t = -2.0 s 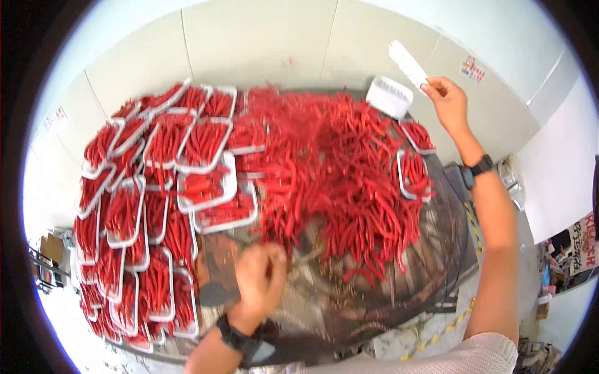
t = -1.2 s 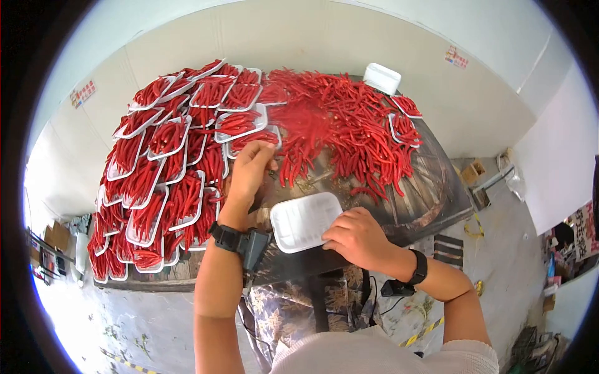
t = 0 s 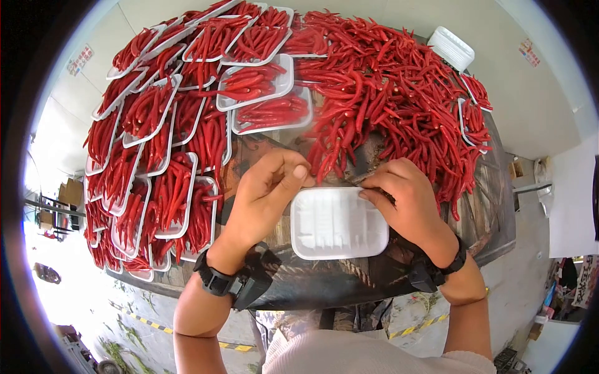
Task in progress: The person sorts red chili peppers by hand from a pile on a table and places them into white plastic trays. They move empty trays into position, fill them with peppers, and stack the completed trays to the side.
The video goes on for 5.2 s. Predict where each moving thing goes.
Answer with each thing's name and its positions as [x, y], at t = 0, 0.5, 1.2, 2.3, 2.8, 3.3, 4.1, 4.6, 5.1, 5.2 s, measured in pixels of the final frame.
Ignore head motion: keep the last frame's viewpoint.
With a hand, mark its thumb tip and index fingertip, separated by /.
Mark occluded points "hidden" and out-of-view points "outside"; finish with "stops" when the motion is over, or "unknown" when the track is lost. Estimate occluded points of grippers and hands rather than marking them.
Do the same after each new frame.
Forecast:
white plastic tray: [339, 223] [342, 219] [365, 211] [286, 173] [279, 180] [282, 187] [282, 172] [271, 177] [279, 169] [279, 169]
white plastic tray: [339, 223] [337, 221] [327, 227] [362, 239] stops
left hand: [300, 172]/[305, 166] [294, 165]/[303, 159] [314, 211]/[317, 173] [249, 205]/[271, 166] [262, 221]/[277, 202] [286, 230]/[306, 210] [274, 215]/[286, 205] [259, 206]/[271, 195] [340, 208]/[344, 214] [335, 200]/[341, 209]
right hand: [367, 194]/[368, 186] [374, 186]/[372, 179] [374, 181]/[374, 177] [367, 210]/[375, 202] [430, 151]/[436, 149] [362, 160]/[346, 142] [347, 153]/[342, 151] [404, 160]/[406, 149] [370, 147]/[375, 134] [379, 144]/[380, 138]

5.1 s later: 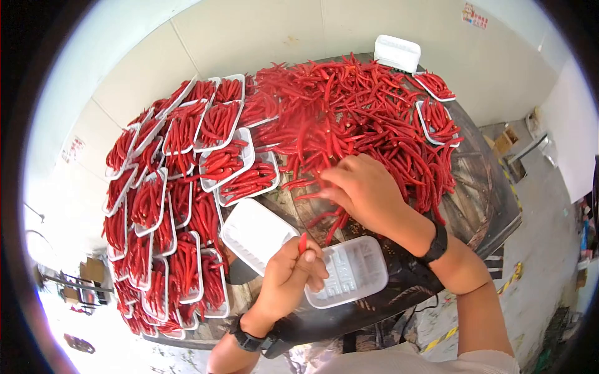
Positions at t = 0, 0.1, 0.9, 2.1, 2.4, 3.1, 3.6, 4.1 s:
bunch of red chili peppers: [302, 245] [295, 243] [276, 238] [293, 243] [273, 242] [291, 249] [283, 244] [263, 236]
left hand: [314, 253]/[322, 255] [308, 248]/[319, 252] [287, 242]/[300, 242] [299, 250]/[305, 242] [284, 253]/[293, 244] [310, 258]/[305, 243] [300, 248]/[296, 239] [277, 245]/[273, 223]
right hand: [327, 194]/[327, 180] [339, 185]/[337, 180] [350, 195]/[354, 188] [338, 210]/[335, 199] [350, 188]/[354, 179] [324, 229]/[330, 219] [317, 240]/[316, 234] [333, 217]/[328, 212]

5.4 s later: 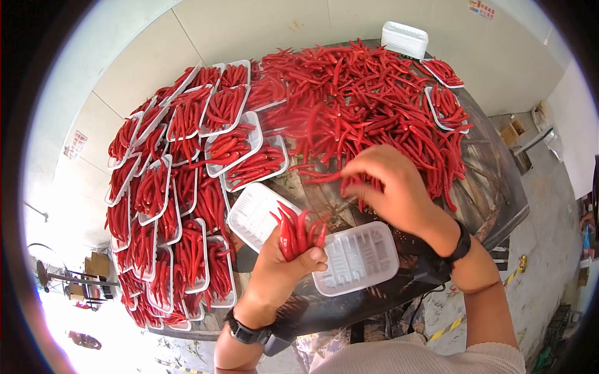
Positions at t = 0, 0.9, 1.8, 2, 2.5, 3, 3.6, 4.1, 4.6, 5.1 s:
bunch of red chili peppers: [296, 235] [286, 230] [275, 230] [266, 230] [278, 228] [281, 231] [278, 231] [284, 233] stops
left hand: [320, 248]/[312, 226] [302, 229]/[309, 225] [301, 238]/[300, 223] [290, 239]/[286, 217] [301, 232]/[302, 213] [307, 242]/[301, 224] [307, 248]/[296, 219] [303, 238]/[308, 228] [307, 241]/[305, 227] [312, 241]/[304, 223]
right hand: [351, 194]/[351, 178] [338, 228]/[324, 220] [330, 215]/[315, 204] [326, 217]/[319, 203] [319, 236]/[324, 226] [368, 160]/[367, 141] [350, 202]/[347, 184] [362, 183]/[361, 178] [336, 216]/[335, 205] [325, 239]/[321, 228]

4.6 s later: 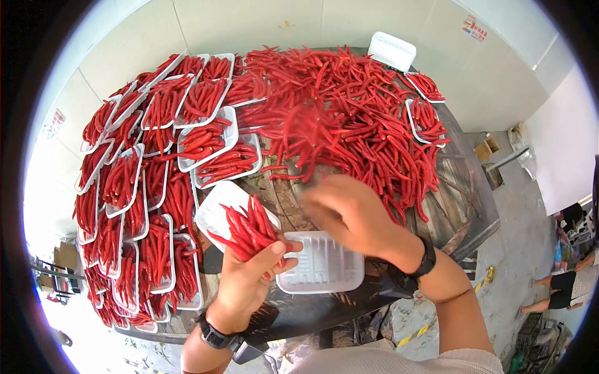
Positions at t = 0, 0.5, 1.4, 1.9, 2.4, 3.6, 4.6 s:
bunch of red chili peppers: [252, 234] [255, 234] [262, 236] [262, 238] [257, 238] [265, 240] [270, 252]
left hand: [279, 245]/[277, 230] [284, 246]/[275, 226] [298, 250]/[289, 221] [295, 256]/[286, 238] [288, 253]/[287, 235] [296, 247]/[285, 226] [303, 262]/[287, 245]
right hand: [309, 221]/[309, 209] [297, 244]/[294, 232] [321, 212]/[319, 194] [340, 192]/[352, 186] [346, 199]/[353, 193] [297, 234]/[297, 224] [303, 246]/[300, 229]

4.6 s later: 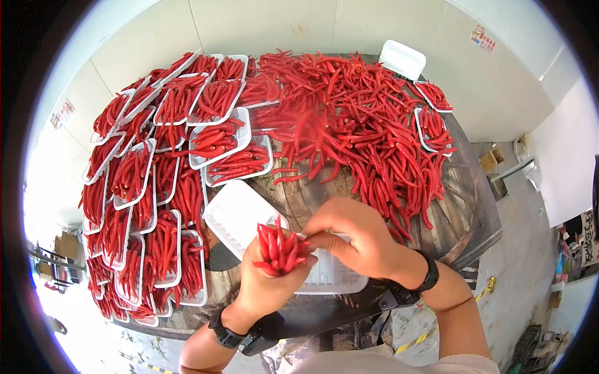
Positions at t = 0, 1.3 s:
right hand: [312, 247]/[310, 230] [338, 234]/[343, 214]

